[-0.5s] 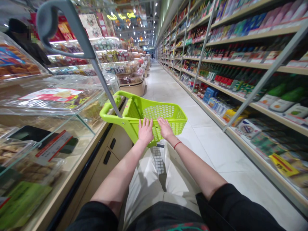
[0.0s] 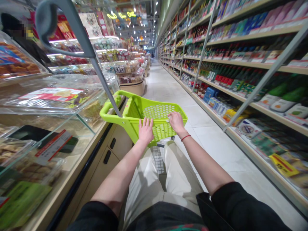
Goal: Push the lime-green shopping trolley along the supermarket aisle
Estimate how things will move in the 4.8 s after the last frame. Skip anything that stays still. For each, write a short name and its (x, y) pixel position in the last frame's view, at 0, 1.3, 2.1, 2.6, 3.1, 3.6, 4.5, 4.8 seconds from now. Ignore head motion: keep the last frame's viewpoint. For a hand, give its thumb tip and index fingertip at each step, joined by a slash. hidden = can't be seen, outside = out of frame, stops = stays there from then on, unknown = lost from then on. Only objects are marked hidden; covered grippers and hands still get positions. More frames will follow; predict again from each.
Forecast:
right hand: (171, 116)/(167, 116) (157, 126)/(152, 118) (156, 124)/(151, 117) (172, 124)/(166, 117) (170, 126)/(164, 119) (158, 125)/(152, 119) (163, 124)/(157, 119) (180, 124)/(174, 118)

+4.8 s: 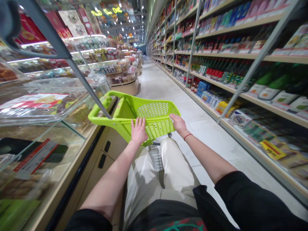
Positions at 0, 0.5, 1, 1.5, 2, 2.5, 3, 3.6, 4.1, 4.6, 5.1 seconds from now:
lime-green shopping trolley: (139, 116) (139, 116) (139, 116) (139, 116) (139, 116) (138, 117) (139, 116) (139, 116) (140, 115) (142, 114) (144, 112)
left hand: (144, 133)/(144, 119) (157, 130)/(158, 117) (158, 131)/(159, 117) (158, 131)/(159, 118) (158, 131)/(160, 118) (158, 132)/(160, 118) (158, 131)/(160, 118) (157, 134)/(157, 118) (155, 133)/(156, 118) (153, 132)/(154, 117) (153, 131)/(154, 117)
right hand: (174, 120)/(168, 115) (162, 121)/(157, 117) (175, 120)/(171, 115) (175, 120)/(170, 116) (166, 122)/(160, 117) (181, 120)/(175, 115) (173, 122)/(166, 116) (181, 119)/(176, 116) (181, 120)/(176, 117) (180, 121)/(175, 117) (179, 121)/(176, 119)

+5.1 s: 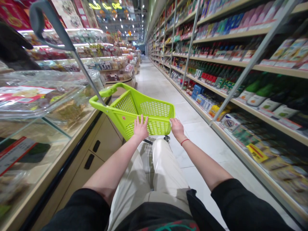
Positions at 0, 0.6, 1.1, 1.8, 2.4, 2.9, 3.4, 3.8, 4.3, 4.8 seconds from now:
left hand: (146, 132)/(147, 117) (156, 133)/(159, 121) (150, 133)/(153, 123) (133, 136)/(137, 125) (126, 136)/(130, 125) (128, 137)/(130, 128) (127, 139)/(132, 129) stops
right hand: (172, 123)/(170, 120) (164, 125)/(161, 122) (157, 128)/(153, 124) (151, 131)/(146, 128) (143, 133)/(138, 131) (132, 138)/(129, 131) (144, 135)/(139, 132) (136, 136)/(130, 133) (147, 134)/(142, 131) (153, 133)/(147, 131)

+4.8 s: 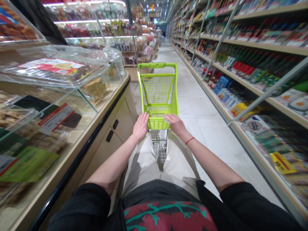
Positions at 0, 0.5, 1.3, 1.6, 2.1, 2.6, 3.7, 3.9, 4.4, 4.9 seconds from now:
right hand: (169, 120)/(163, 118) (155, 121)/(149, 117) (151, 121)/(146, 116) (171, 120)/(166, 116) (153, 121)/(147, 116) (166, 120)/(160, 115) (153, 121)/(148, 117) (164, 121)/(159, 117) (153, 121)/(147, 116) (173, 121)/(166, 116)

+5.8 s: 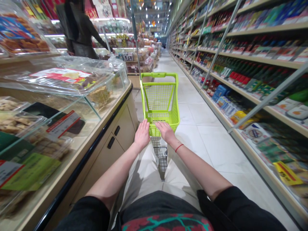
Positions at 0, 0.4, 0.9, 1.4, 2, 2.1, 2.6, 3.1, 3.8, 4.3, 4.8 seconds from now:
right hand: (160, 128)/(155, 123) (168, 128)/(162, 122) (169, 129)/(163, 124) (155, 128)/(150, 124) (170, 129)/(164, 124) (165, 128)/(159, 123) (161, 128)/(156, 125) (163, 128)/(158, 123) (173, 128)/(167, 124) (155, 129)/(150, 125) (175, 130)/(169, 124)

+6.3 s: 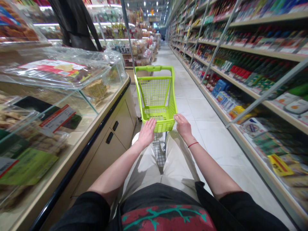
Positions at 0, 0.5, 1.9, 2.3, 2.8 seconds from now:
left hand: (151, 133)/(156, 121) (151, 133)/(156, 121) (146, 133)/(149, 120) stops
right hand: (178, 123)/(172, 117) (163, 126)/(157, 121) (161, 126)/(156, 120) (167, 125)/(160, 121) (157, 126)/(151, 121)

